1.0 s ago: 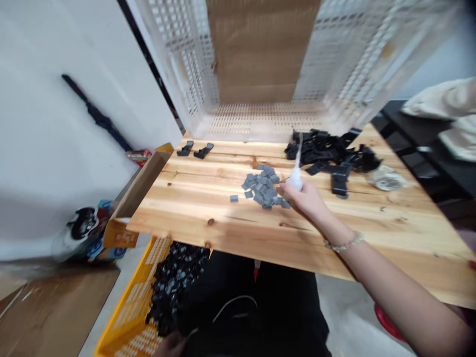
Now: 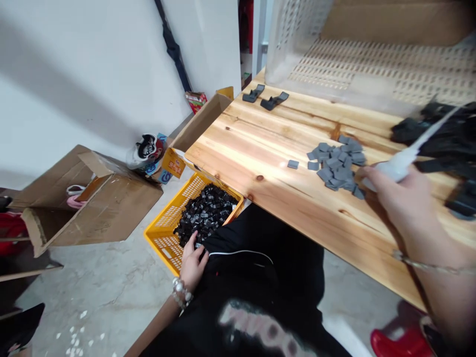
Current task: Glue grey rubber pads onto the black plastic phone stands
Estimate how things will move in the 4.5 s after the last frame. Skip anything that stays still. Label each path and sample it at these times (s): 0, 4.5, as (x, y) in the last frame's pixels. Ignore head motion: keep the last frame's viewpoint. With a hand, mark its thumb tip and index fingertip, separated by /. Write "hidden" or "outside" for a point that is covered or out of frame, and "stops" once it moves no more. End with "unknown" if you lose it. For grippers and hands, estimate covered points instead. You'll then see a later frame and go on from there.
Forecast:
left hand: (206, 250)/(207, 252) (282, 242)/(290, 238)

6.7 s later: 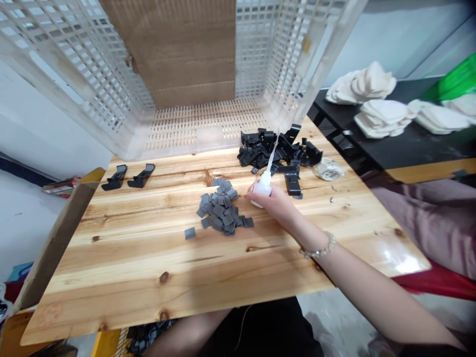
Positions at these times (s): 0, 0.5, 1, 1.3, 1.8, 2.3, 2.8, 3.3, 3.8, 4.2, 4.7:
white glue bottle with long nozzle: (263, 187) (264, 186) (294, 171) (298, 167) (245, 193) (248, 198) (241, 218) (249, 203) (250, 199) (247, 202) (250, 209)
black plastic phone stand: (293, 182) (293, 182) (294, 190) (295, 189) (229, 204) (225, 211) (215, 219) (214, 222) (209, 217) (220, 228) (212, 222)
grey square rubber pad: (190, 233) (190, 233) (190, 233) hidden hidden hidden hidden hidden (236, 224) (239, 229) (234, 232)
right hand: (245, 194)/(252, 197) (247, 193)/(252, 195) (284, 180)/(295, 178) (279, 181)/(288, 177) (230, 214)/(232, 206) (226, 215)/(233, 205) (223, 238)/(217, 227) (227, 218)/(231, 215) (231, 217)/(235, 215) (230, 220)/(232, 220) (230, 228)/(233, 222)

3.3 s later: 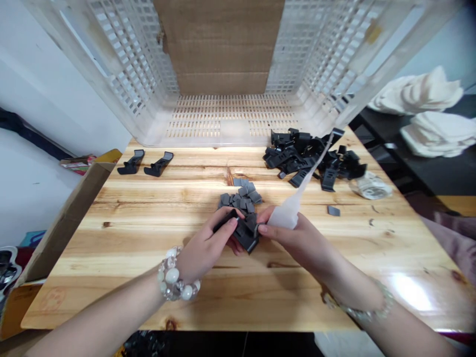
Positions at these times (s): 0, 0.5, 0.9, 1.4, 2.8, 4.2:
white glue bottle with long nozzle: (286, 214) (290, 211) (287, 215) (288, 223) (286, 227) (295, 202)
grey square rubber pad: hidden (261, 234) (265, 241) (257, 241) (250, 243) hidden
left hand: (243, 218)/(243, 219) (239, 227)/(235, 213) (245, 244)/(253, 228) (250, 237)/(251, 229) (256, 252)/(259, 234) (241, 223)/(249, 227)
right hand: (257, 229)/(259, 224) (264, 228)/(267, 226) (265, 233)/(265, 232) (260, 241)/(265, 235) (253, 242)/(256, 236) (290, 196)/(281, 197)

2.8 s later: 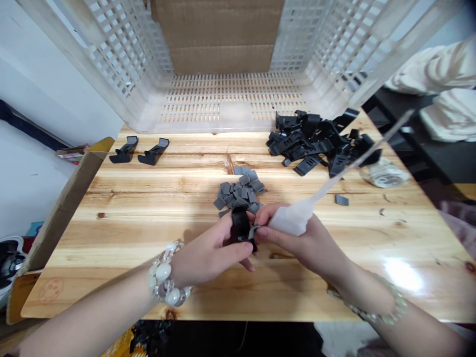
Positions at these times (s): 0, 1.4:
white glue bottle with long nozzle: (293, 218) (304, 190)
left hand: (258, 245)/(262, 225) (243, 214)/(251, 218)
right hand: (256, 235)/(259, 228) (299, 183)/(287, 185)

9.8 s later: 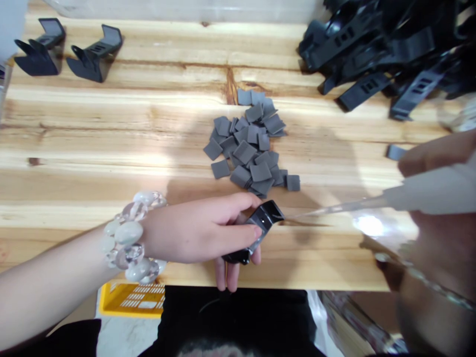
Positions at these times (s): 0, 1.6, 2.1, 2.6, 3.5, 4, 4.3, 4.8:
white glue bottle with long nozzle: hidden hidden hidden hidden hidden (342, 170) (312, 187) (348, 159)
black plastic phone stand: (254, 231) (255, 232) (254, 233) (252, 200) (236, 169) (252, 176) (254, 182) (257, 196)
grey square rubber pad: (253, 227) (254, 228) (254, 229) (250, 204) (236, 175) (255, 181) (256, 186) (274, 171)
left hand: (269, 233)/(281, 242) (270, 236)/(277, 235) (269, 236)/(278, 230) (264, 199)/(267, 191) (246, 169)/(253, 162) (266, 181)/(262, 169) (271, 183)/(268, 176) (269, 198)/(271, 190)

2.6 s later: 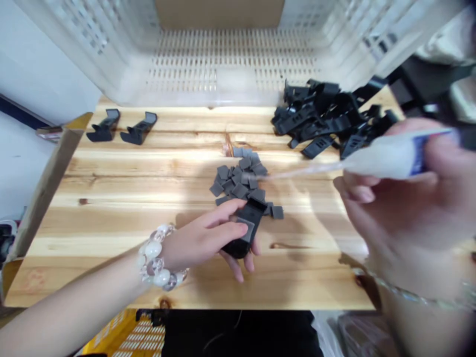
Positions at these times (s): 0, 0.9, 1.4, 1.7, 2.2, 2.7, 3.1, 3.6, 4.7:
white glue bottle with long nozzle: (394, 157) (370, 144) (299, 206) (285, 216) (303, 198) (294, 205) (289, 210) (290, 204) (325, 184)
black plastic phone stand: (246, 226) (235, 206) (246, 209) (247, 214) (251, 223) (250, 224) (249, 224) (251, 222) (233, 240)
grey square rubber pad: (245, 229) (235, 209) (248, 213) (249, 217) (260, 206) (256, 208) (254, 208) (254, 207) (244, 216)
left hand: (254, 225)/(257, 219) (241, 206)/(246, 201) (254, 213)/(253, 204) (257, 215)/(257, 209) (258, 224)/(260, 219) (255, 225)/(260, 219) (257, 224)/(263, 218) (257, 226)/(262, 215) (252, 214)/(251, 219)
right hand: (415, 139)/(406, 138) (384, 144)/(385, 139) (259, 213)/(258, 204) (254, 219)/(255, 216) (266, 203)/(272, 202) (264, 206)/(267, 205) (264, 210)/(267, 208) (260, 206)/(269, 206) (284, 190)/(293, 194)

